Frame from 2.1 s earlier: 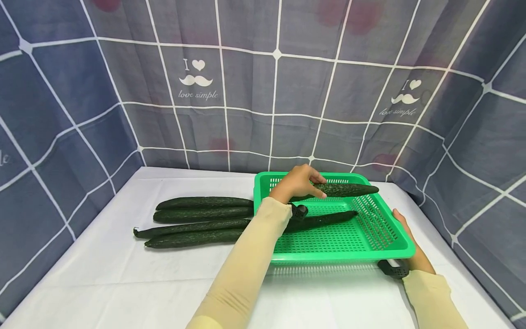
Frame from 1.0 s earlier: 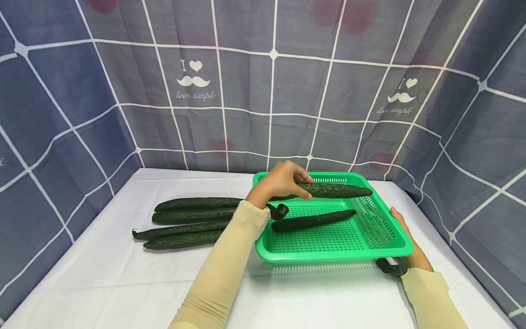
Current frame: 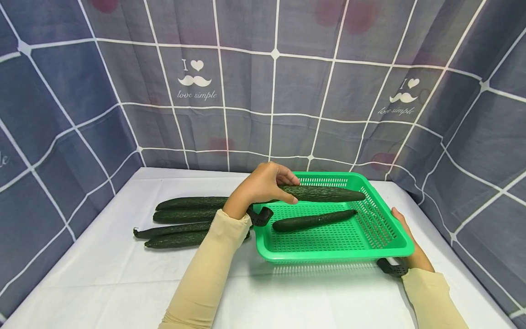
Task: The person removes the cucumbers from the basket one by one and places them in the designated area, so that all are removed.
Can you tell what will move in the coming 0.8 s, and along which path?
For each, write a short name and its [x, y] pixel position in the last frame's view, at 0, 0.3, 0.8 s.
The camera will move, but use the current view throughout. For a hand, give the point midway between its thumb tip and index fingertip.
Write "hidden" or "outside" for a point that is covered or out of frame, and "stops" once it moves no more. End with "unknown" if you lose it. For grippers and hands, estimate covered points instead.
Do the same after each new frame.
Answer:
long bumpy dark green cucumber: [307, 194] [297, 196] [278, 200]
left hand: [297, 196] [289, 198] [270, 204]

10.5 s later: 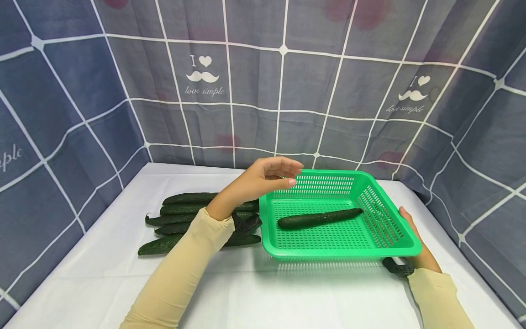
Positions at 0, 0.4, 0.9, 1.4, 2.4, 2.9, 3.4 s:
left hand: [297, 176] [314, 169] [340, 165] [348, 173] [333, 200] [328, 214] [326, 221]

